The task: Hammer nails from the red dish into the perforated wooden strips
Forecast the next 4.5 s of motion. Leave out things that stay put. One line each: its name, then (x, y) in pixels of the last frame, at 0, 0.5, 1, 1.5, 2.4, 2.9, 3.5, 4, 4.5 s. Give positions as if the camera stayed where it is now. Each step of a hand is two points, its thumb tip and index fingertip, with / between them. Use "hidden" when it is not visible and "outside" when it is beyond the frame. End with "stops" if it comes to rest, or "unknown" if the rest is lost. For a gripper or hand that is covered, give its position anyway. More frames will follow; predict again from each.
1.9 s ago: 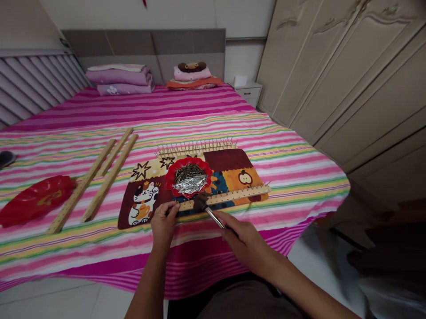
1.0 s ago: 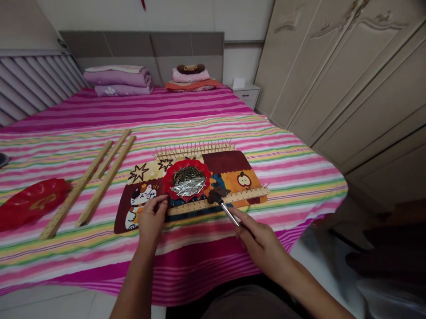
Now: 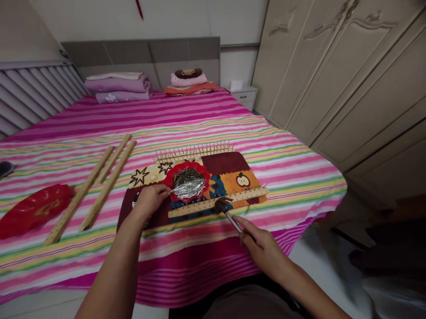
claw hammer with metal shaft: (234, 222) (236, 225) (231, 228) (229, 230) (206, 222) (178, 216) (235, 236) (238, 244) (238, 246)
perforated wooden strip: (218, 202) (218, 202) (218, 202) (218, 202) (218, 202) (218, 202) (217, 202) (181, 211) (176, 210)
small steel nail: (172, 191) (158, 195) (160, 202) (162, 209) (171, 211) hidden hidden hidden hidden
left hand: (170, 192)/(171, 194) (156, 199)/(156, 200) (159, 214)/(155, 217) (163, 208)/(160, 209) (170, 211)/(170, 211) (170, 212)/(171, 214) (172, 218)/(173, 211) (135, 226)/(131, 222) unknown
right hand: (243, 233)/(230, 216) (244, 235)/(232, 218) (239, 240)/(227, 221) (237, 242)/(226, 224) (217, 233)/(202, 216) (185, 221)/(168, 210) (247, 252)/(233, 232) (250, 259)/(235, 237) (247, 262)/(234, 241)

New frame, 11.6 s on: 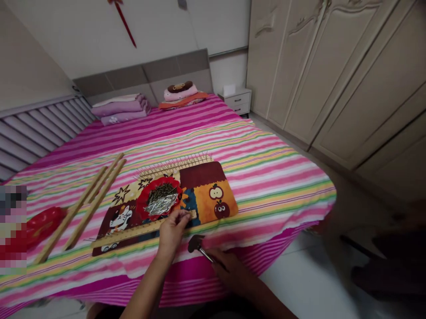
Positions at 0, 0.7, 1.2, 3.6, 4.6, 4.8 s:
claw hammer with metal shaft: (207, 254) (207, 256) (210, 221) hidden (195, 222) (195, 224)
right hand: (213, 262)/(201, 251) (213, 264)/(201, 251) (218, 234)/(206, 216) unknown

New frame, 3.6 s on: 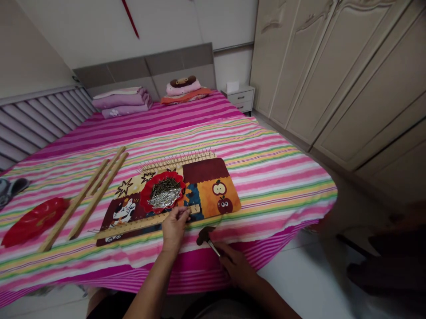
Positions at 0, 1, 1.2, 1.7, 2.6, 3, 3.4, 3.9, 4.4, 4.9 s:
claw hammer with metal shaft: hidden (201, 215) (201, 217) (213, 251) (213, 247) (214, 249) (215, 249) (215, 249) (205, 236) (193, 219)
small steel nail: hidden hidden hidden hidden (155, 195) (168, 206) (179, 210) (183, 210) stops
left hand: (190, 209)/(188, 210) (191, 213)/(191, 213) (190, 213)/(191, 213) (163, 211)/(165, 208) (156, 197)/(155, 196) (169, 208)/(168, 205) (182, 211)/(178, 211) (184, 210)/(182, 211) (185, 212)/(185, 214) (184, 214)/(186, 216)

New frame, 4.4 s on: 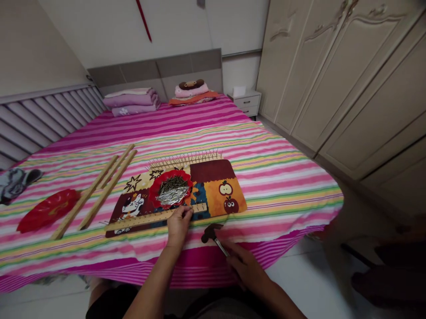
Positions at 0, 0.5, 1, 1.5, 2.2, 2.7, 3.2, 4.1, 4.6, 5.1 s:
claw hammer with metal shaft: (212, 233) (202, 214) (216, 243) (217, 246) (217, 246) (217, 246) (219, 249) (219, 249) (218, 249) (214, 240)
small steel nail: hidden hidden hidden hidden (162, 192) (159, 192) (195, 237) (180, 216) (183, 207) (185, 207)
left hand: (192, 209)/(191, 211) (191, 211)/(193, 213) (188, 213)/(189, 211) (167, 201)/(170, 201) (163, 194)/(162, 197) (162, 193)/(159, 194) (195, 239)/(193, 242) (181, 217)/(177, 215) (184, 208)/(183, 209) (184, 209)/(184, 210)

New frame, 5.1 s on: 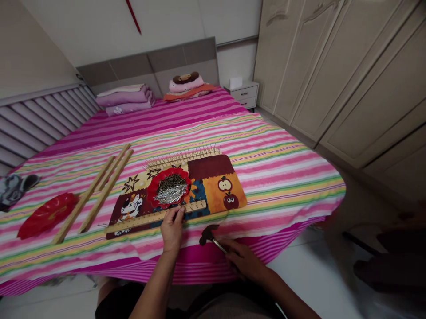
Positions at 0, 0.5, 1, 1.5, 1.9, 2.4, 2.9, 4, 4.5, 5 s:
claw hammer with metal shaft: (215, 238) (208, 227) (198, 223) (220, 247) (219, 246) (219, 247) (220, 247) (198, 220) (196, 225) (215, 248)
small steel nail: hidden hidden hidden hidden hidden (161, 197) (174, 213) (180, 210) (180, 209) hidden
left hand: (184, 208)/(184, 208) (185, 212)/(187, 212) (184, 213)/(187, 213) (166, 201)/(167, 199) (168, 194)/(169, 195) (163, 198)/(160, 195) (174, 213)/(171, 214) (180, 213)/(181, 214) (179, 213)/(182, 215) (164, 204)/(166, 202)

